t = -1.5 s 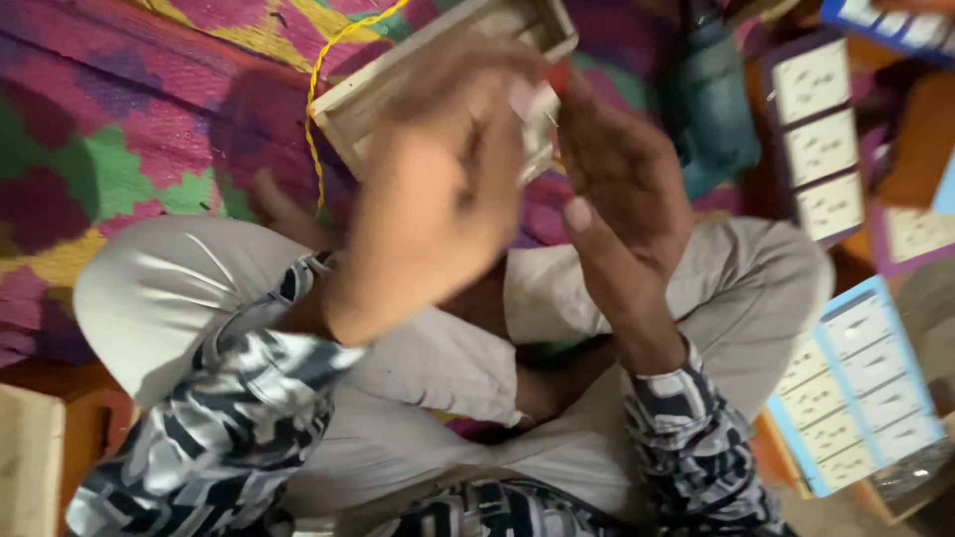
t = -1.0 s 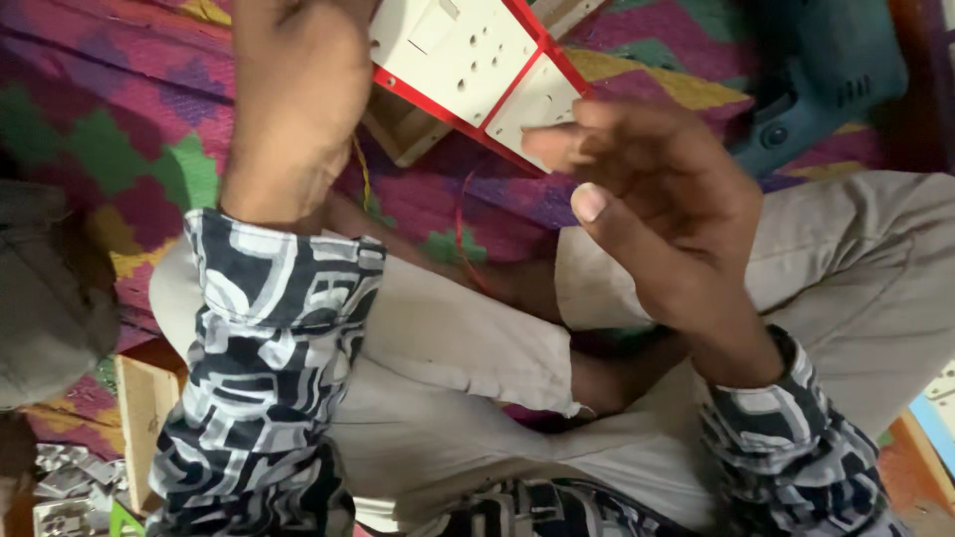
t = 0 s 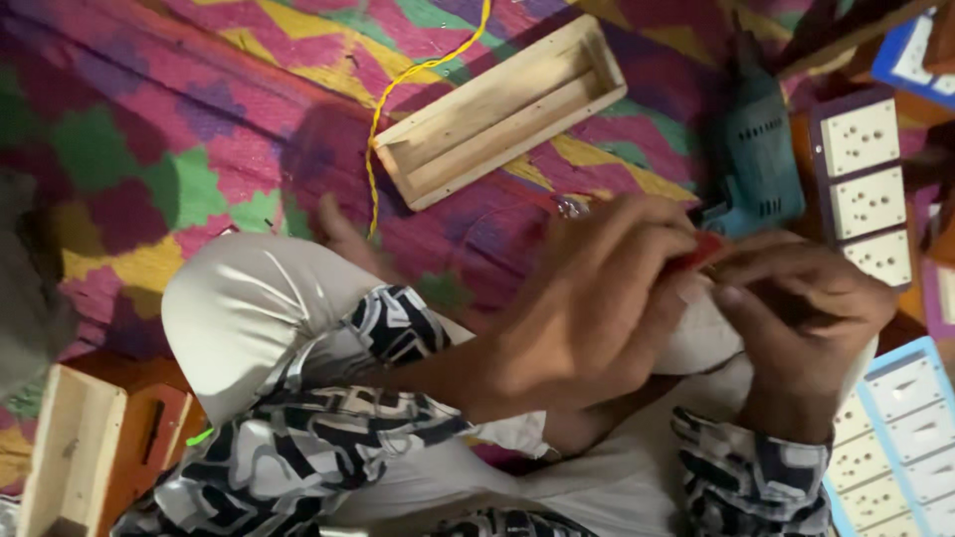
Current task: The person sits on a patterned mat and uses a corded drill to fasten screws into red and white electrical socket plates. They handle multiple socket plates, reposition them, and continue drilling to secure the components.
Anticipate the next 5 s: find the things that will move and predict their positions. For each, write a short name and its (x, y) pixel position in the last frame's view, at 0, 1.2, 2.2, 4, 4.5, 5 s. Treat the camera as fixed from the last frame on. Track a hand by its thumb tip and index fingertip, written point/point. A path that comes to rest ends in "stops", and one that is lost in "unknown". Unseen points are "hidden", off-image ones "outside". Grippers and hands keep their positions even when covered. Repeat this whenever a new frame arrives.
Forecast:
red and white socket plate: (671, 257) (565, 240) (649, 154) (668, 226) (691, 228) (689, 234)
left hand: (701, 281)/(690, 240) (732, 309)/(700, 285) (642, 148)/(643, 133) unknown
right hand: (714, 278)/(729, 266) outside (669, 160)/(686, 156) (747, 220)/(732, 188) (737, 208)/(727, 138) (741, 211)/(732, 144)

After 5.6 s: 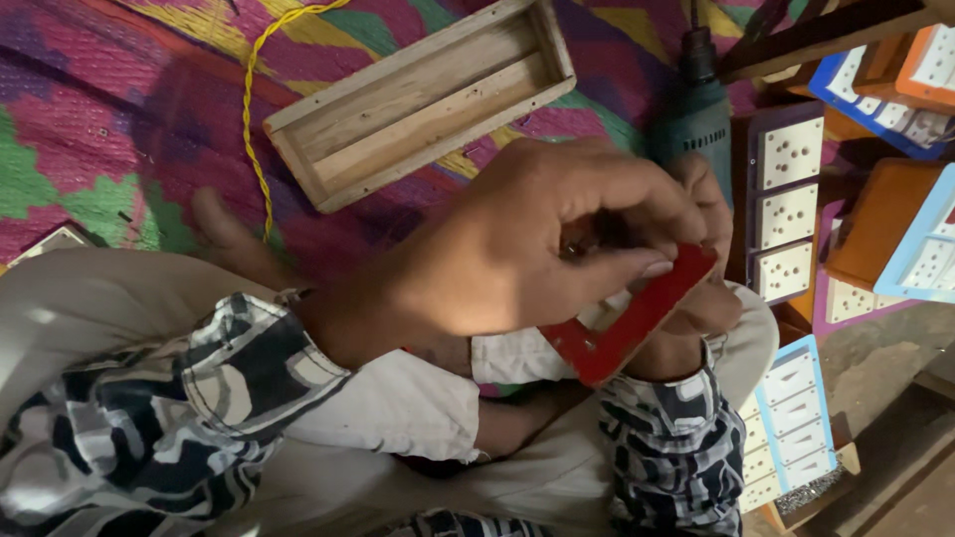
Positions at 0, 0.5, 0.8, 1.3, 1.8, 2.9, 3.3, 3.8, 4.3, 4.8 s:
red and white socket plate: (619, 295) (616, 297) (616, 297) (607, 304) (611, 308) hidden hidden (504, 227) (468, 181) (482, 167)
teal corded drill: (697, 137) (697, 137) (697, 137) (697, 137) (697, 137) (697, 137) (697, 137) (704, 175) (759, 224) (685, 330)
left hand: (663, 277)/(687, 238) (650, 275)/(674, 247) (648, 279)/(662, 249) (640, 290)/(663, 263) (627, 287)/(696, 272) (677, 345)/(659, 247) (643, 262)/(626, 182) (577, 144)/(555, 114) (478, 24)/(487, 83) (487, 64)/(503, 44)
right hand: (671, 266)/(665, 185) (671, 265)/(658, 190) (672, 270)/(659, 194) (675, 269)/(656, 195) (671, 259)/(647, 191) (658, 245)/(629, 184) (616, 208)/(647, 171) (668, 183)/(703, 167) (732, 251)/(736, 195) (657, 378)/(684, 302)

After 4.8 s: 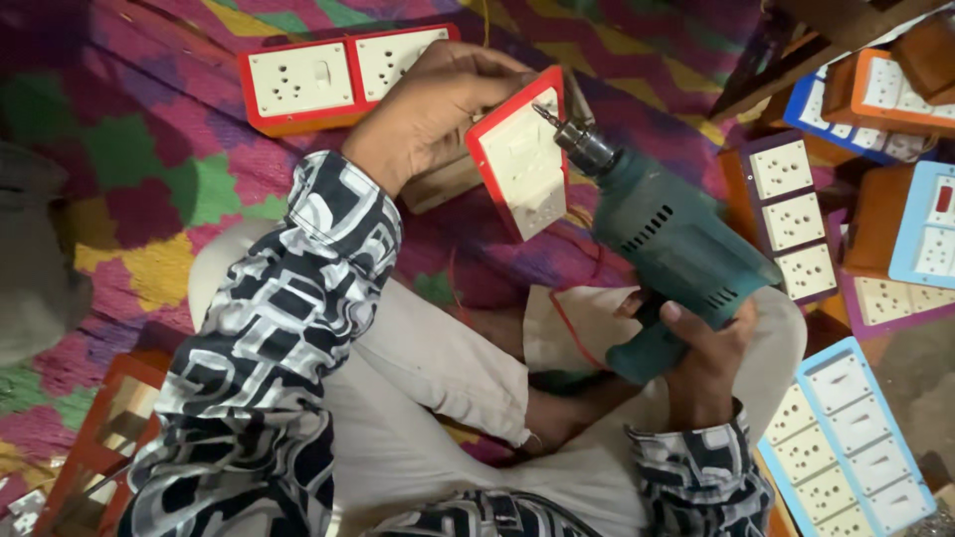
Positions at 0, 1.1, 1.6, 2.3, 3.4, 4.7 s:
red and white socket plate: (524, 155) (520, 158) (523, 156) (527, 156) (535, 167) (542, 148)
teal corded drill: (675, 239) (682, 240) (682, 237) (686, 248) (712, 274) (677, 293)
left hand: (525, 84)/(535, 76) (515, 95)/(524, 87) (519, 91)/(527, 86) (522, 91)/(531, 87) (533, 113)/(545, 103) (510, 47)/(564, 76)
right hand: (669, 304)/(687, 251) (669, 303)/(690, 254) (670, 301)/(688, 250) (666, 311)/(704, 265) (680, 337)/(732, 276) (655, 342)/(694, 304)

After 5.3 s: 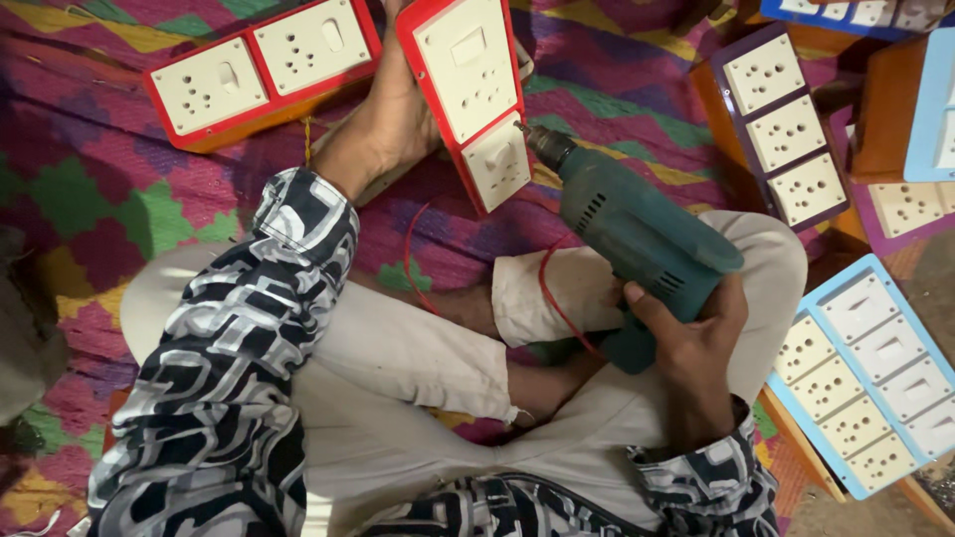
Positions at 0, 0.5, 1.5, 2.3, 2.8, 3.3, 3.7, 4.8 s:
red and white socket plate: (473, 92) (481, 107) (510, 97) (513, 131) stops
teal corded drill: (642, 227) (646, 231) (665, 217) (642, 232) (637, 231) (634, 229) (631, 232) (625, 229)
left hand: outside/(511, 50) (423, 7)/(509, 36) (531, 169)/(537, 91) (502, 133)/(509, 90) (512, 150)/(524, 102) (511, 150)/(524, 96) stops
right hand: (632, 288)/(671, 240) (636, 288)/(681, 235) (656, 275)/(693, 225) (635, 292)/(676, 235) (627, 284)/(662, 232) (626, 282)/(658, 232) (620, 283)/(654, 231) (616, 287)/(658, 232)

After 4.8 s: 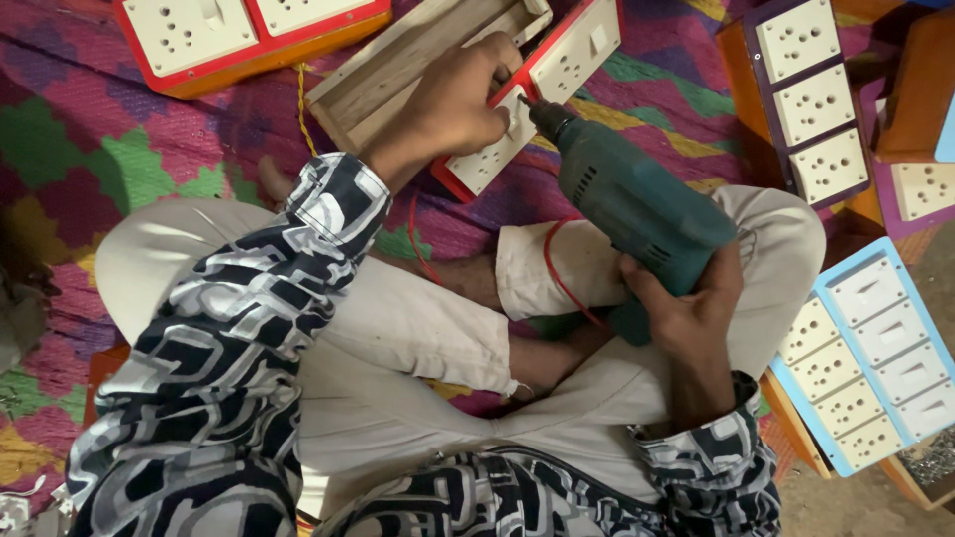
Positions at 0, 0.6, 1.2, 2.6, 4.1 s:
red and white socket plate: (530, 90) (540, 91) (533, 105) stops
teal corded drill: (642, 201) (657, 203) (614, 275) (596, 285) (598, 282)
left hand: (528, 105)/(548, 47) (521, 128)/(572, 47) (494, 181)/(486, 51) (515, 191)/(493, 159) (511, 200)/(486, 170)
right hand: (628, 261)/(676, 205) (646, 261)/(694, 212) (611, 325)/(641, 278) (590, 332)/(627, 287) (592, 335)/(623, 293)

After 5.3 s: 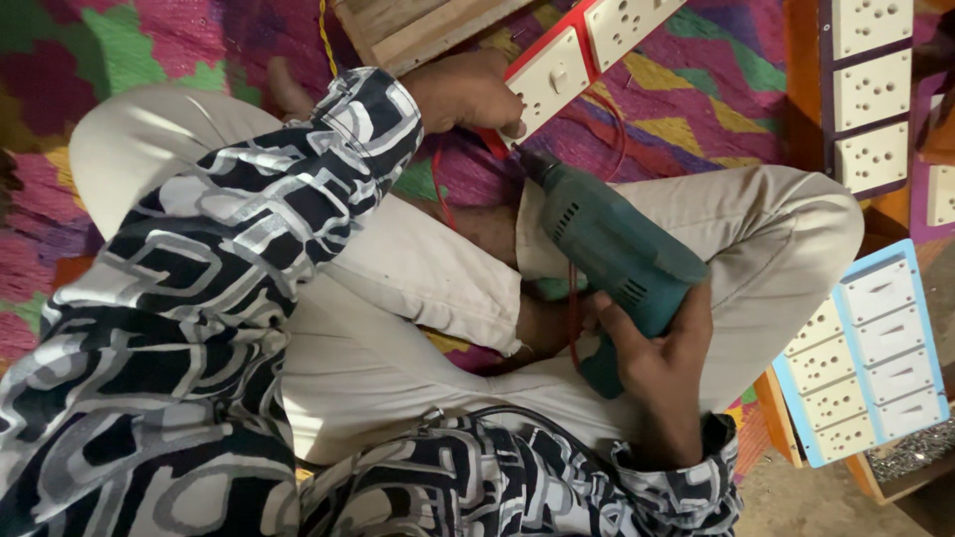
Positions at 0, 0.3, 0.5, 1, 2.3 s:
left hand: (545, 141)/(527, 100) (539, 136)/(519, 100) (535, 135)/(524, 109) (535, 132)/(520, 83) (529, 115)/(521, 72)

